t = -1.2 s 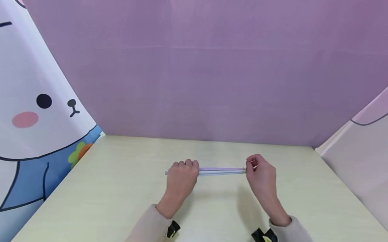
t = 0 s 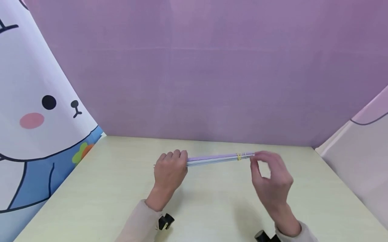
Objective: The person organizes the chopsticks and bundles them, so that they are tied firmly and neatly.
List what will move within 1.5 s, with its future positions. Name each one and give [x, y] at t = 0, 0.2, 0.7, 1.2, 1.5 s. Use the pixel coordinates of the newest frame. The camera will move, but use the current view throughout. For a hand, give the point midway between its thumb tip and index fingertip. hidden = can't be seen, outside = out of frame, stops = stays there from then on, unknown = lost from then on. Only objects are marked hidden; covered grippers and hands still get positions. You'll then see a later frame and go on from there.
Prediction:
bundle of pastel chopsticks: [204, 160] [206, 161] [204, 168] [207, 170] hidden
yellow rubber band: [239, 157] [241, 160] [238, 171] [236, 172] hidden
right hand: [253, 157] [250, 156] [232, 170] [233, 172] unknown

